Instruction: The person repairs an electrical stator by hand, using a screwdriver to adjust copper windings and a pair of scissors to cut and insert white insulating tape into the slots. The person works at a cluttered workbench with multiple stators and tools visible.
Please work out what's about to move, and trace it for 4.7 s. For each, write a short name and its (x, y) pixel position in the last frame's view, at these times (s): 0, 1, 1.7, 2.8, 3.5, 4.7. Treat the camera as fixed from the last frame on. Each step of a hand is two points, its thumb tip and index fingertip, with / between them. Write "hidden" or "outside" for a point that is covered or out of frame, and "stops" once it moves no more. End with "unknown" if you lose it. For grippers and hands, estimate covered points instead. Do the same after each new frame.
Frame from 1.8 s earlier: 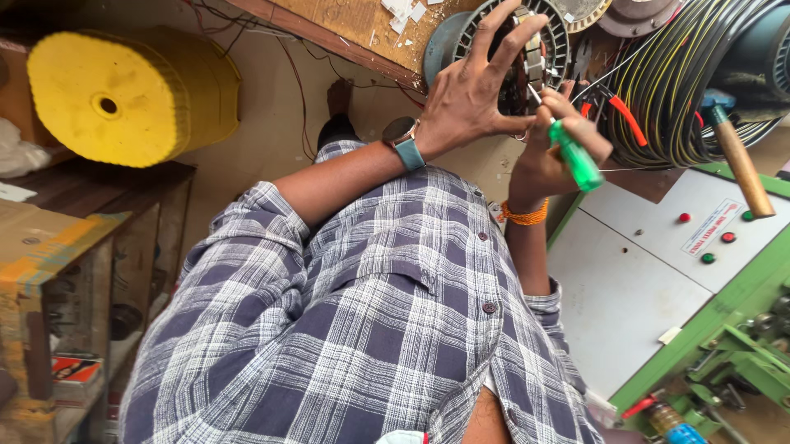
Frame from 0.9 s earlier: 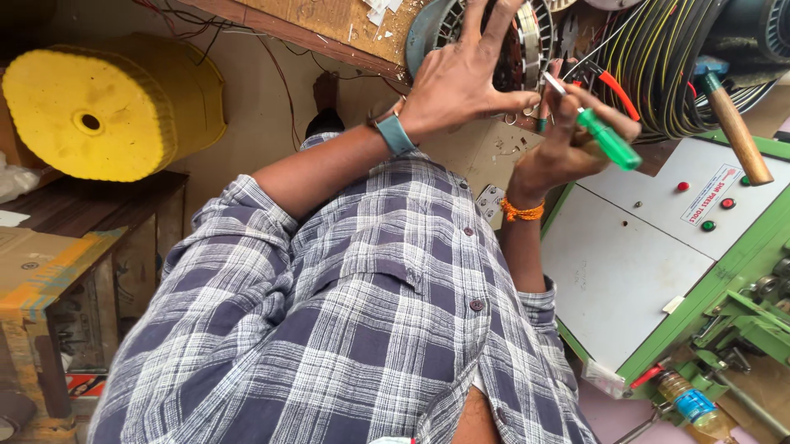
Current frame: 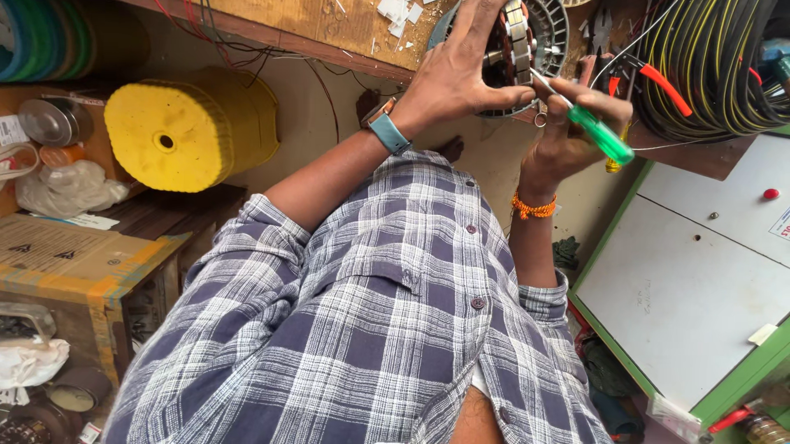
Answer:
copper-wound stator with shaft: (511, 47) (505, 53) (501, 54) (496, 50) (492, 45) (485, 89)
green-handled screwdriver: (592, 126) (608, 134) (597, 111) (594, 103) (586, 96) (583, 66)
left hand: (523, 98)/outside (512, 61)/(519, 14) (514, 61)/(522, 20) (511, 61)/(522, 20) (509, 55)/(518, 14) (485, 119)/(510, 78)
right hand: (557, 100)/(586, 98) (579, 99)/(608, 105) (556, 80)/(587, 84) (550, 67)/(578, 74) (545, 61)/(570, 68) (560, 88)/(577, 74)

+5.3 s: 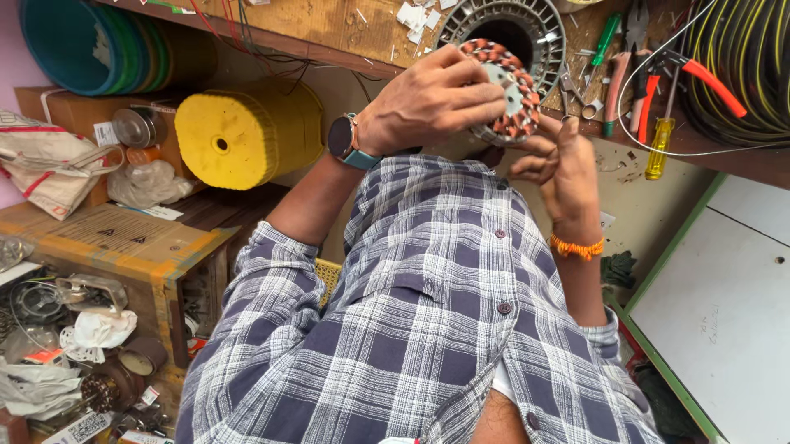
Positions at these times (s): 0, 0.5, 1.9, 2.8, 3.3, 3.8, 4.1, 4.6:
copper-wound stator with shaft: (496, 91) (516, 53) outside stops
yellow-handled clip on red and grey lead: hidden hidden (571, 134) outside outside outside outside outside
grey lead with yellow-banded probe: hidden hidden (449, 143) outside outside outside stops
right hand: (578, 114)/(529, 115) (538, 67)/(544, 51) (458, 189)/(449, 162) outside outside outside outside outside

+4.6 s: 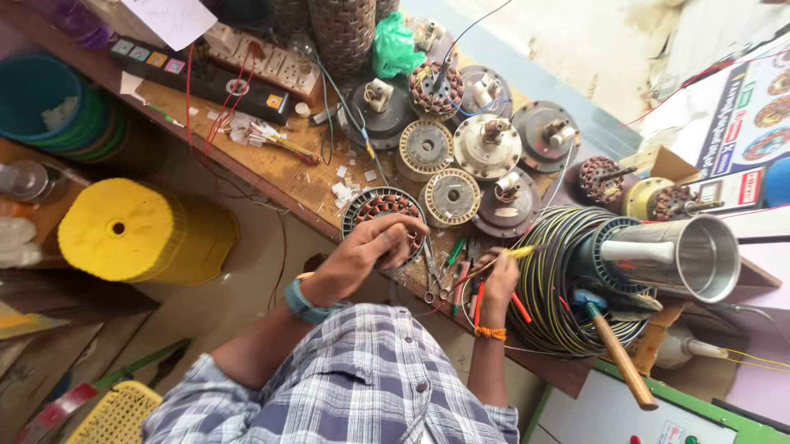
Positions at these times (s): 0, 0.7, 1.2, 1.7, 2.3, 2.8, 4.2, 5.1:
copper-wound stator with shaft: (388, 216) (388, 216) (390, 225) (392, 231) stops
yellow-handled clip on red and grey lead: (521, 252) (430, 253) stops
left hand: (404, 227)/(424, 231) (318, 196)/(319, 208) (315, 201)/(318, 211) (359, 218)/(360, 214) (369, 226)/(370, 224) (371, 238)/(369, 237) stops
right hand: (502, 248)/(489, 247) (443, 241)/(441, 235) (387, 244)/(382, 237) (390, 243)/(392, 239) (376, 244)/(385, 238) (380, 244)/(383, 244) (380, 240)/(385, 246) (435, 272)/(433, 273)

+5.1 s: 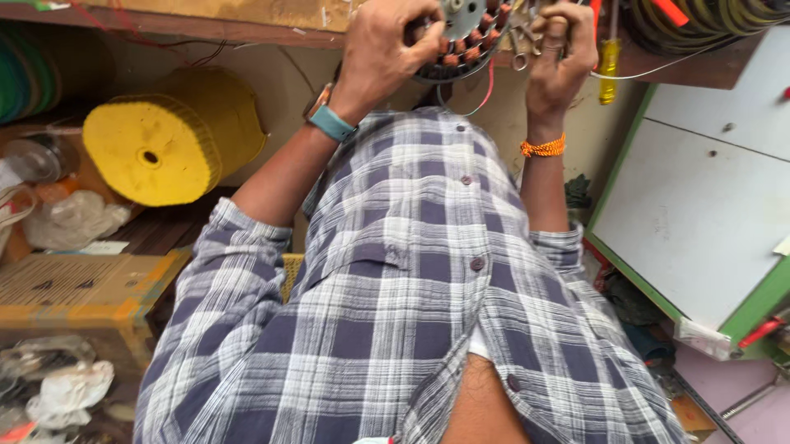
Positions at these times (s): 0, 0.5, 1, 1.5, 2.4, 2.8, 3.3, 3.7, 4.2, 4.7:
yellow-handled clip on red and grey lead: outside outside outside (562, 28) (209, 82) (250, 58) (247, 54) (248, 50) (258, 49) (279, 38)
left hand: (439, 26)/(433, 19) (440, 22)/(436, 16) (432, 27)/(427, 18) (422, 18)/(418, 11) (399, 17)/(391, 15) (399, 15)/(390, 11) (404, 16)/(396, 12) (402, 18)/(395, 13) (403, 18)/(398, 16) (405, 16)/(403, 14)
right hand: (548, 19)/(543, 22) outside outside outside (452, 41)/(448, 17) (441, 29)/(439, 33) stops

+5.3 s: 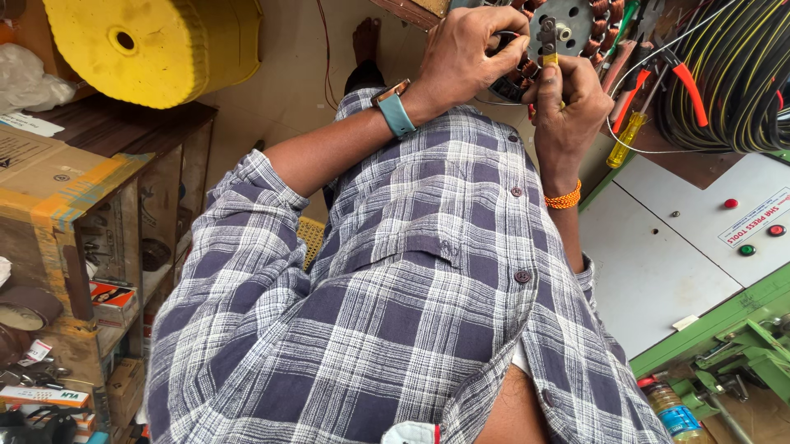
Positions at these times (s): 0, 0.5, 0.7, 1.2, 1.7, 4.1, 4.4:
right hand: (551, 61)/(544, 63) (550, 63)/(544, 65) (550, 64)/(543, 66) (549, 63)/(543, 65) (550, 67)/(545, 68) (613, 94)/(606, 87) (593, 108)/(585, 99)

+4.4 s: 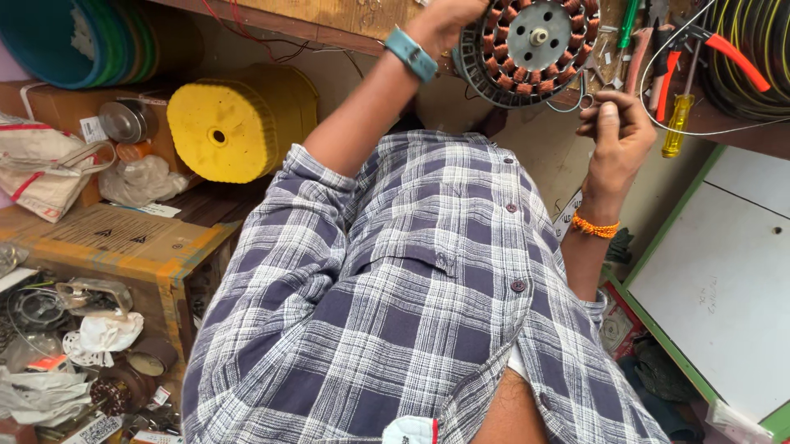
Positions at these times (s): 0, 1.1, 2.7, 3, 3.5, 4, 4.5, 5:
copper-wound stator with shaft: (539, 36) (686, 52) (613, 43) (584, 32) (556, 26) (544, 19) outside hidden
left hand: outside (587, 51)/(602, 40) (559, 73)/(569, 51) (547, 81)/(568, 43) (546, 78)/(555, 48) (541, 78)/(554, 45) (539, 72)/(554, 32) unknown
right hand: (610, 101)/(601, 94) (583, 72)/(604, 62) (586, 76)/(591, 79) (571, 71)/(583, 73) (574, 77)/(581, 73) (571, 68)/(578, 66) (557, 50)/(563, 42) (670, 36)/(665, 43)

